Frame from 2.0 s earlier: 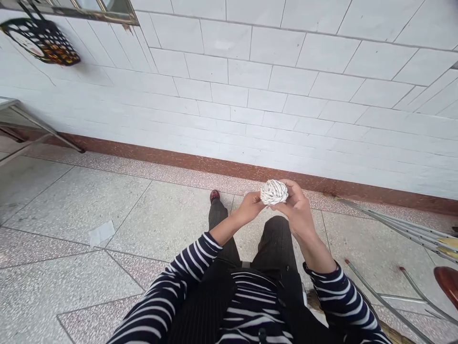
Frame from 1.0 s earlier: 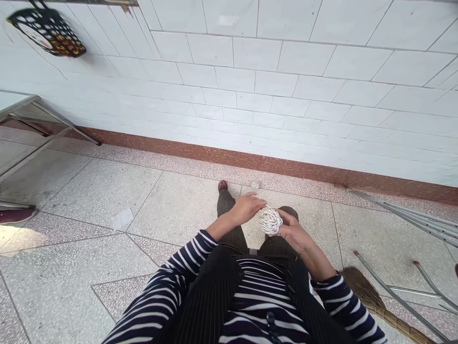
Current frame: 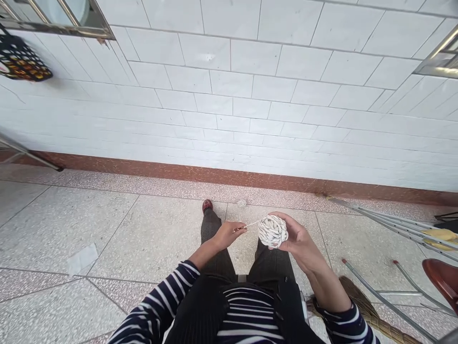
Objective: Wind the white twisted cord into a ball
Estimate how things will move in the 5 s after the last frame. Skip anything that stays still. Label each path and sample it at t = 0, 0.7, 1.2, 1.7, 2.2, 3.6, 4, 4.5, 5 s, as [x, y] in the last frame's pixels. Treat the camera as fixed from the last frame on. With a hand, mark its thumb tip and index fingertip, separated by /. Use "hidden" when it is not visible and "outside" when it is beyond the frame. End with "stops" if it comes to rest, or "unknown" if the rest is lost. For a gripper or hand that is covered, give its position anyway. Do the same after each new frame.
ball of white twisted cord: [273, 231] [302, 236] [309, 236] [329, 241] [324, 265] [257, 203] [258, 197] [270, 193] [268, 181]
left hand: [248, 231]/[247, 235] [240, 182]/[240, 189] unknown
right hand: [272, 250]/[271, 216] [302, 253]/[300, 221] [311, 249]/[304, 219] [334, 252]/[326, 221] [330, 279]/[319, 243] [257, 214]/[256, 193] [259, 208]/[260, 187] [268, 203]/[266, 181] [263, 192]/[262, 172]

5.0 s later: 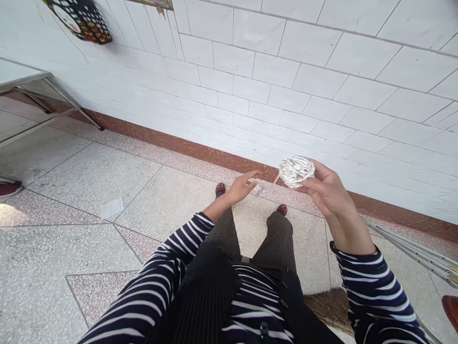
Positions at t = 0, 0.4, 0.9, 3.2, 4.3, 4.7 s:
ball of white twisted cord: [296, 171] [280, 172] [289, 169] [267, 207] [271, 222] [272, 224]
left hand: [257, 183]/[262, 173] [280, 178]/[279, 180] [261, 193]/[259, 203] [265, 192]/[264, 196] [264, 220]/[261, 226] [263, 212]/[266, 211]
right hand: [296, 179]/[297, 160] [281, 178]/[279, 164] [289, 173]/[291, 158] [270, 213]/[266, 199] [269, 227]/[268, 215] [274, 234]/[272, 211]

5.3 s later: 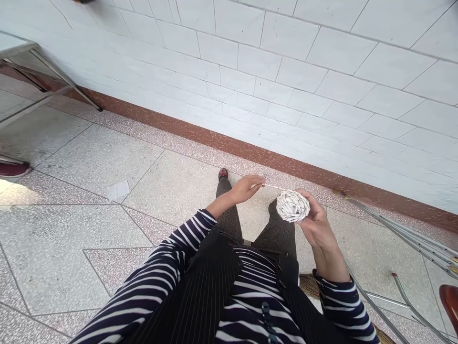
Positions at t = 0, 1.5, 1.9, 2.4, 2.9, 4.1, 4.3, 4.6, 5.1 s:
ball of white twisted cord: [293, 205] [386, 174] [411, 176] [308, 156] [379, 140] [327, 146] [355, 149] [365, 146] [347, 144]
left hand: [262, 184]/[265, 187] [254, 183]/[254, 187] [245, 181]/[247, 184] [280, 186]/[282, 186] [247, 194]/[243, 202] [279, 187]/[278, 191] [273, 184]/[273, 190] [270, 195]/[271, 198] [265, 202]/[259, 208]
right hand: [294, 219]/[295, 194] [382, 189]/[403, 155] [413, 192]/[443, 163] [305, 166]/[310, 142] [365, 146]/[390, 135] [323, 161]/[340, 135] [347, 159]/[364, 140] [360, 155]/[376, 142] [347, 152]/[356, 143]

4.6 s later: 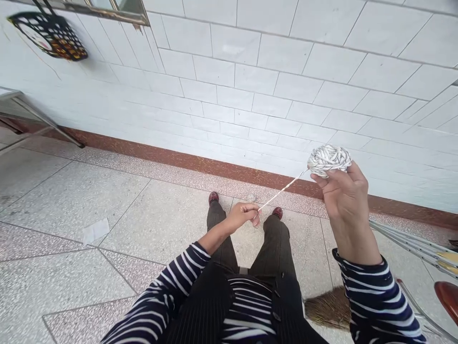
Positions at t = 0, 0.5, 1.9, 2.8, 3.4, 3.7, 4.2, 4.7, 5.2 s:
ball of white twisted cord: [329, 161] [317, 160] [273, 199] [283, 197] [271, 223] [281, 222] [285, 220] [346, 225] [291, 201]
left hand: [260, 214]/[261, 217] [256, 222]/[251, 230] [259, 209]/[256, 217] [265, 213]/[263, 220] unknown
right hand: [325, 169]/[335, 158] [316, 168]/[322, 160] [270, 206]/[271, 193] [283, 206]/[285, 189] [275, 230]/[268, 215] [285, 235]/[276, 208] [290, 230]/[280, 207] [360, 231]/[343, 207] [294, 208]/[290, 191]

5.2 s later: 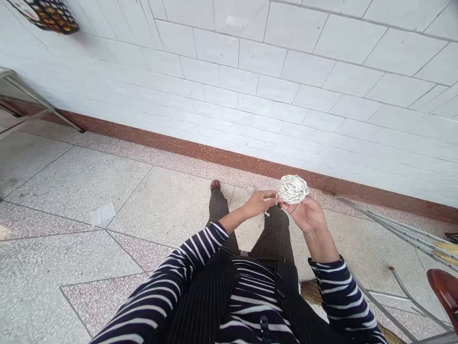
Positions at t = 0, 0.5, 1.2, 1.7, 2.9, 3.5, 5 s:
ball of white twisted cord: [293, 189] [318, 185] [288, 197] [294, 183] [300, 185] [265, 221] [278, 217]
left hand: [278, 202]/[280, 201] [256, 213]/[258, 217] [263, 212]/[264, 221] [255, 215]/[259, 218] [264, 213]/[263, 221] [260, 213]/[265, 214] [256, 200]/[255, 199]
right hand: [297, 195]/[293, 179] [320, 191]/[316, 174] [289, 204]/[286, 189] [293, 184]/[296, 177] [294, 190]/[300, 181] [266, 226]/[263, 212] [280, 229]/[277, 204]

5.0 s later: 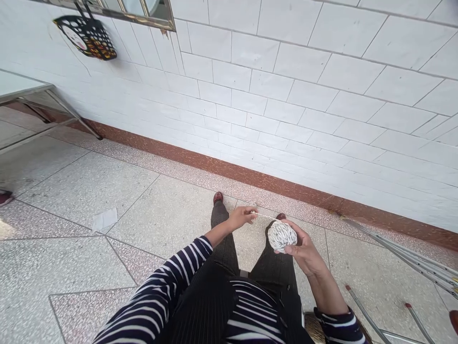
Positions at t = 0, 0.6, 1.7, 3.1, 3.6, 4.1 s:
ball of white twisted cord: [282, 236] [306, 230] [284, 224] [293, 206] [279, 206] [278, 229]
left hand: [260, 216]/[259, 215] [247, 198]/[253, 196] [280, 228]/[282, 227] [256, 222]/[254, 232] [261, 231]/[260, 236] [269, 217]/[266, 223]
right hand: [284, 248]/[281, 222] [316, 241]/[302, 216] [283, 233]/[285, 211] [293, 216]/[299, 198] [272, 215]/[279, 199] [284, 242]/[281, 216]

